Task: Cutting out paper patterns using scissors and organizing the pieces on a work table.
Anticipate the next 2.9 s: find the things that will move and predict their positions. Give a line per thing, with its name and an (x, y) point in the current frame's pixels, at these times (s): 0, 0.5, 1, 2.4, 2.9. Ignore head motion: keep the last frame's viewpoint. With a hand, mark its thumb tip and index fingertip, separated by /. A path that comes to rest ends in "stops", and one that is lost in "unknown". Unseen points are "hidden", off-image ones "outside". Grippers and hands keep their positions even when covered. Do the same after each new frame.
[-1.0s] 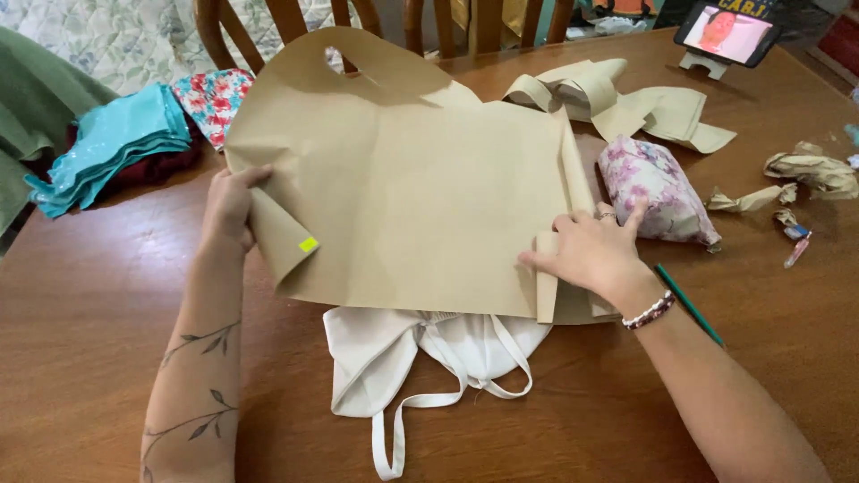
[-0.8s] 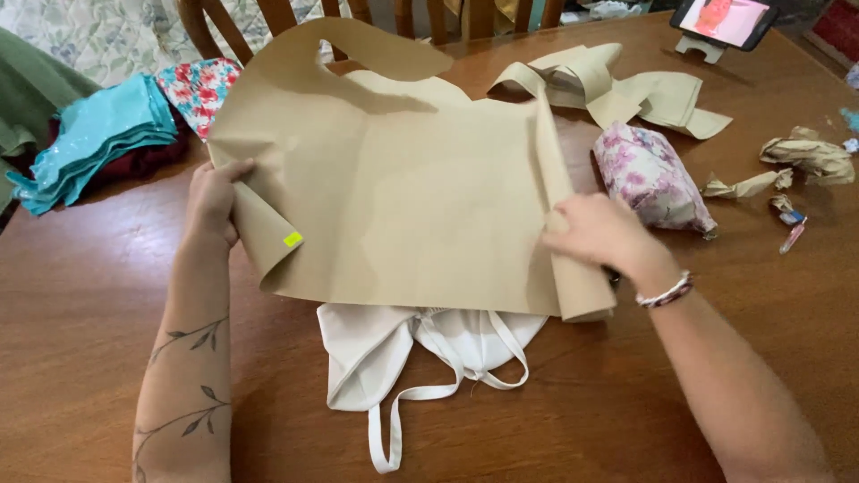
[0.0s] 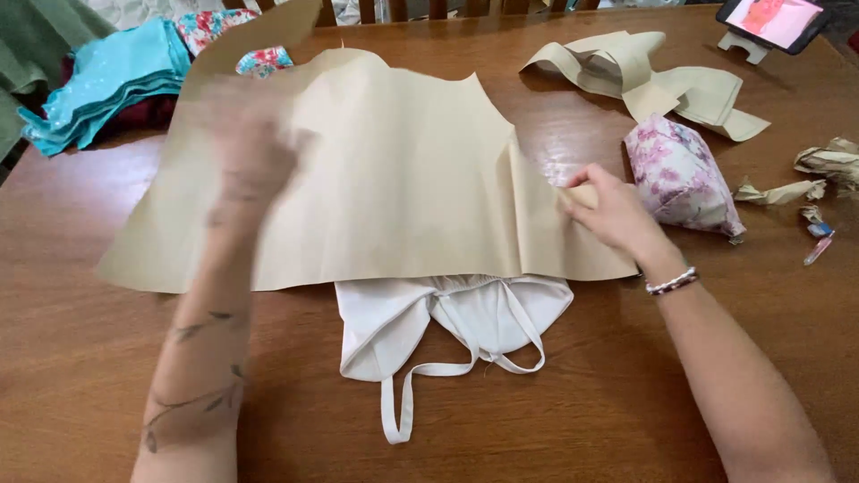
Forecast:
large brown pattern paper sheet: (369, 181) (379, 176) (373, 161) (277, 249) (271, 256)
white strappy top: (436, 319) (436, 319) (436, 319) (479, 229) (545, 208)
left hand: (310, 135)/(269, 85) (446, 301)/(470, 240) (306, 229)/(357, 221) (474, 346)/(496, 287) (475, 356)/(501, 287)
right hand: (559, 203)/(569, 192) (556, 217)/(558, 189) (560, 197)/(569, 165) (515, 245)/(525, 232) (560, 167)/(562, 164)

